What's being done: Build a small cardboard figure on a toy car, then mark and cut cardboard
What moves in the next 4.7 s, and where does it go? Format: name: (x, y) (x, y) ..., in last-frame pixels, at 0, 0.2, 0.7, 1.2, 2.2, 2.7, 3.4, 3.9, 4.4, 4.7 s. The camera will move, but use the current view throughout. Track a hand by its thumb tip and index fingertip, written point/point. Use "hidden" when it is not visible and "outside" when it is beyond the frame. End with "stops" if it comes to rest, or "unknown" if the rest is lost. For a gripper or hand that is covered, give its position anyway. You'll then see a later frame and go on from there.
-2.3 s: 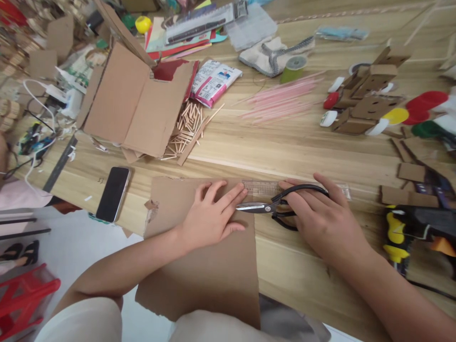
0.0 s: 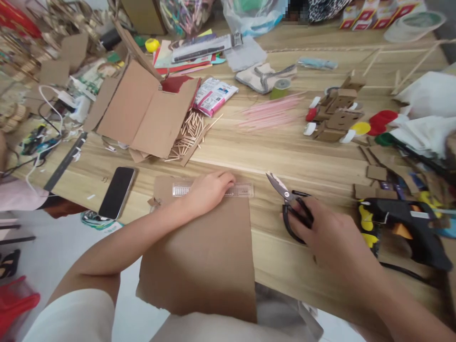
black-handled scissors: (291, 201) (299, 203) (292, 196) (311, 206) stops
left hand: (223, 181)/(228, 185) (225, 182)/(231, 179) (221, 192)/(229, 187) (222, 191)/(229, 187) (219, 188)/(230, 186) (219, 189)/(230, 186) (225, 196)/(233, 187) (234, 208)/(237, 186) (236, 204)/(236, 185) (232, 202)/(235, 185)
right hand: (282, 209)/(299, 218) (297, 210)/(307, 217) (290, 201)/(290, 214) (248, 188)/(247, 185) (249, 188)/(246, 184) (249, 188)/(244, 185) (250, 188)/(245, 187) (246, 189)/(244, 187) (335, 262)/(334, 275) (397, 258)/(376, 261)

